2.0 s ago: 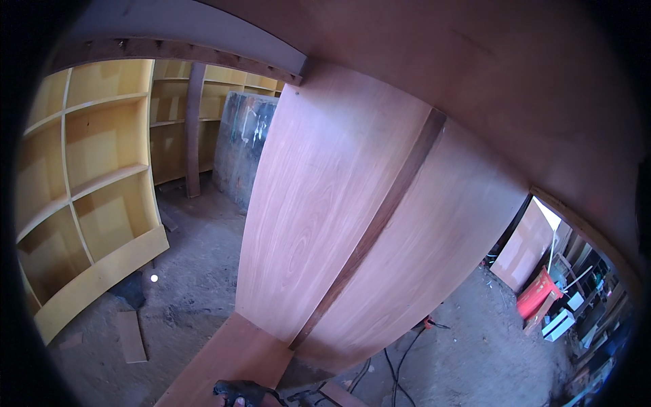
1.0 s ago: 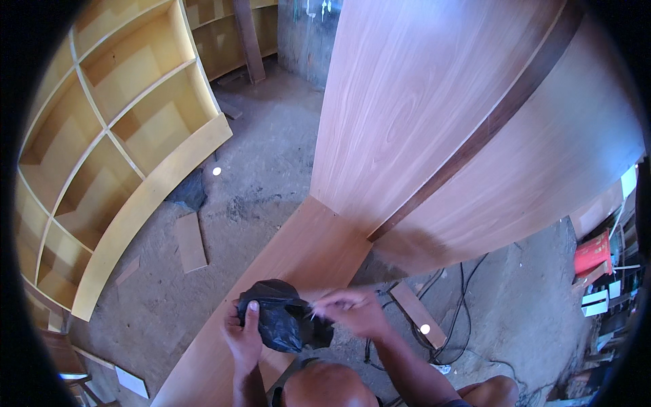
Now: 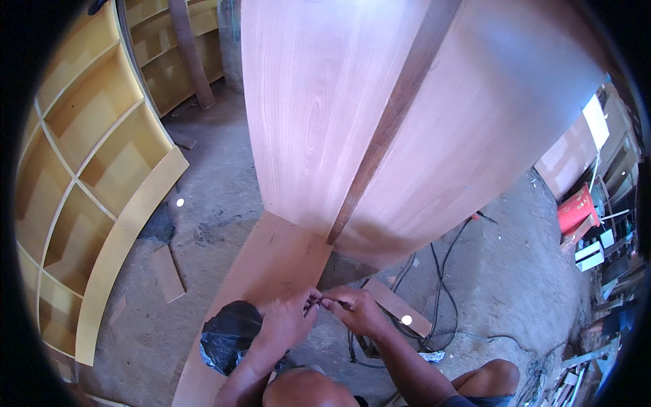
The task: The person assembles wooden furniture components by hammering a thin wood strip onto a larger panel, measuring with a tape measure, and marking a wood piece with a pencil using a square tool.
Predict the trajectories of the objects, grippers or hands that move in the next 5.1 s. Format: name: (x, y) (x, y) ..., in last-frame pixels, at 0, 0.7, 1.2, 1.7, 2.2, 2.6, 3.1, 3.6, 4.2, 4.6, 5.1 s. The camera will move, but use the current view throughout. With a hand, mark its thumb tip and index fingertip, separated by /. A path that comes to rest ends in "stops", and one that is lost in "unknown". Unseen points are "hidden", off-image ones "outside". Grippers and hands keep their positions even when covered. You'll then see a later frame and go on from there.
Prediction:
ball-peen hammer: (368, 347) (364, 315) (527, 244) (598, 89) (559, 37) (556, 30) (525, 15) (569, 36) (520, 17) (531, 2) (420, 291)
small metal nail: (316, 301) outside outside outside outside outside outside outside stops
left hand: (316, 305)/(312, 299) outside outside outside outside outside outside (457, 3)/outside (461, 19)/(438, 10) (460, 18)/(436, 10) (455, 7)/outside
right hand: (326, 303)/(323, 298) (369, 326)/(376, 324) (519, 295)/(517, 288) (602, 180)/(617, 149) (576, 124)/(597, 85) (569, 108)/(587, 69) (563, 108)/(577, 69) (573, 121)/(592, 88) (557, 110)/(568, 72) (567, 99)/(580, 66) (433, 311)/(440, 296)

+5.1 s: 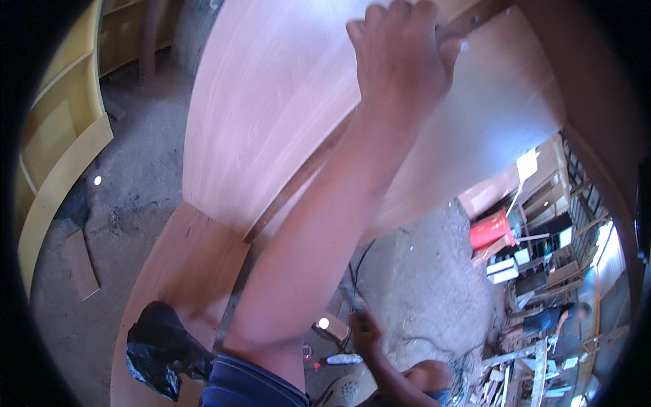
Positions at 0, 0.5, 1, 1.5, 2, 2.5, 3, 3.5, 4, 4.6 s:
ball-peen hammer: (353, 299) (298, 333) stops
red and black tape measure: (306, 352) (293, 353) (320, 324) (532, 252) (569, 240) (564, 200) (561, 182) stops
left hand: (451, 51)/(434, 31) (443, 55)/(437, 43) (455, 98)/(449, 84) (492, 246)/(496, 219) (487, 148)/(494, 130) (413, 105)/(439, 81) (410, 112)/(439, 83) (406, 104)/(438, 83) (398, 102)/(437, 75) (403, 95)/(437, 71)
right hand: (354, 318)/(361, 304) (299, 358)/(289, 343) (334, 320)/(316, 317) (477, 265)/(497, 214) (528, 230)/(526, 227) (552, 186)/(552, 185) (545, 171)/(548, 171) (548, 171)/(550, 169) (545, 170)/(547, 170) (545, 174)/(545, 174)

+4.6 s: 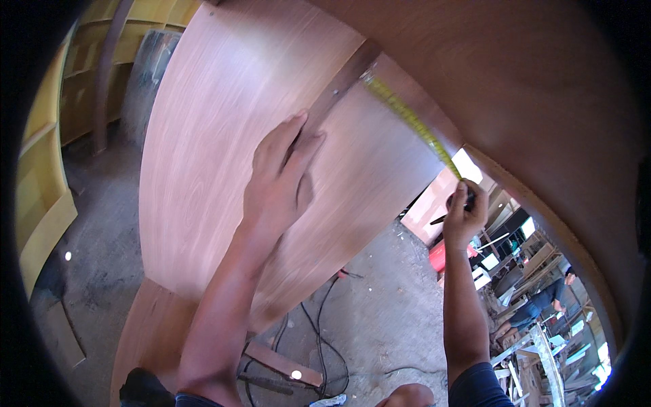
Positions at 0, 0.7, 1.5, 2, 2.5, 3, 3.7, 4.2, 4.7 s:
ball-peen hammer: (267, 383) (267, 383) (346, 271) (397, 170) (382, 136) (376, 133) (381, 120) (374, 125) (438, 152)
red and black tape measure: (465, 199) outside stops
left hand: (297, 163)/(320, 135) (297, 159)/(321, 119) (291, 166)/(321, 125) (293, 171)/(322, 124) (298, 171)/(327, 125) (293, 174)/(323, 130) (295, 158)/(323, 121) (294, 167)/(322, 125) (302, 167)/(328, 126)
right hand: (463, 186)/(464, 185) outside (334, 303)/(320, 301) (387, 207)/(357, 199) (371, 198)/(373, 185) (407, 186)/(422, 154) (415, 163)/(429, 134) (404, 176)/(418, 144) (431, 186)/(445, 154)

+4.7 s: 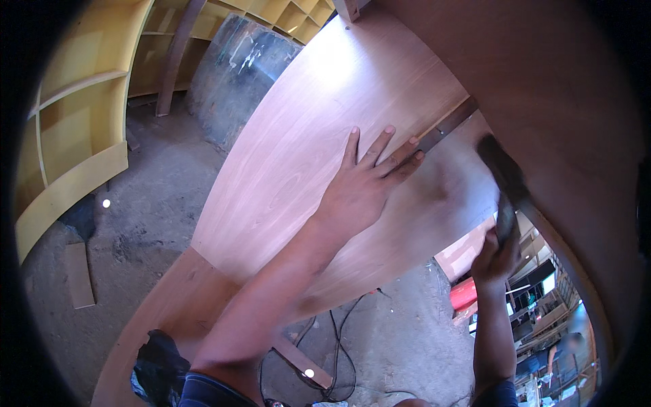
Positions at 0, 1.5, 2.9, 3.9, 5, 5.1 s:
ball-peen hammer: (507, 198) (464, 289) (397, 337) (416, 325) (444, 233) (445, 235)
small metal nail: hidden hidden (423, 137) (387, 178) (371, 181) (364, 186)
left hand: (386, 184)/(417, 156) (381, 180)/(393, 148) (406, 154)/(420, 130) (377, 180)/(381, 178) (367, 191)/(359, 175) (364, 195)/(354, 180)
right hand: (485, 222)/(500, 199) (453, 317)/(465, 299) (402, 357)/(406, 347) (413, 343)/(420, 332) (444, 258)/(457, 234) (445, 260)/(457, 237)

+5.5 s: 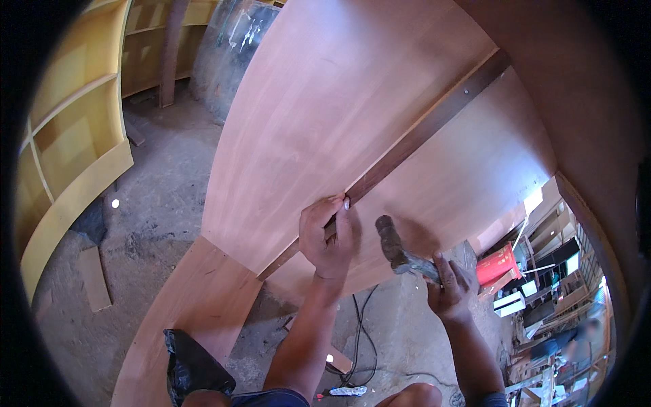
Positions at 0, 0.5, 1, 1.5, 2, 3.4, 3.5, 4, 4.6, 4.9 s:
ball-peen hammer: (414, 265) (380, 259) (380, 265) (370, 308) (381, 236) (364, 251) (358, 272) (366, 336) (363, 260) (369, 250)
left hand: (342, 205)/(337, 200) (347, 207)/(335, 195) (349, 208)/(333, 189) (328, 214)/(281, 192) (329, 214)/(270, 190) (328, 215)/(271, 189) (329, 217)/(274, 191) (331, 214)/(281, 190) unknown
right hand: (429, 274)/(439, 249) (417, 265)/(410, 244) (422, 267)/(412, 243) (417, 284)/(406, 279) (422, 251)/(417, 231) (415, 263)/(406, 245) (411, 275)/(400, 261) (415, 296)/(403, 294) (416, 269)/(403, 246) (415, 266)/(402, 239)

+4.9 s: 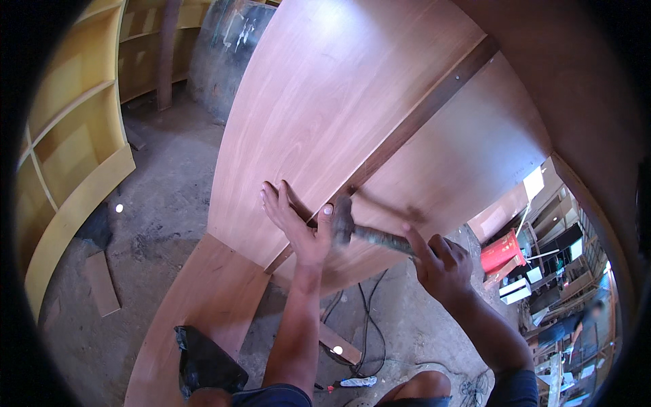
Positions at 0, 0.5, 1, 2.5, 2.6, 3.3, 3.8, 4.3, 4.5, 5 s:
ball-peen hammer: (372, 235) (421, 306) (415, 318) (388, 341) (386, 341) (311, 310) (301, 298) (304, 283) (293, 319) (325, 339)
left hand: (331, 206)/(279, 183) (366, 176)/(304, 128) (245, 261)/(250, 253) (281, 260)/(281, 260) (282, 258)/(281, 260) (286, 253)/(282, 259) (286, 253)/(282, 258) (278, 244)/(271, 246) (290, 233)/(282, 228) (235, 278)/(236, 276)
right hand: (418, 248)/(403, 222) (423, 329)/(434, 309) (421, 342)/(427, 321) (404, 356)/(408, 343) (403, 357)/(406, 343) (334, 324)/(341, 315) (327, 303)/(331, 288) (333, 299)/(333, 281) (327, 317)/(325, 300) (343, 348)/(347, 338)

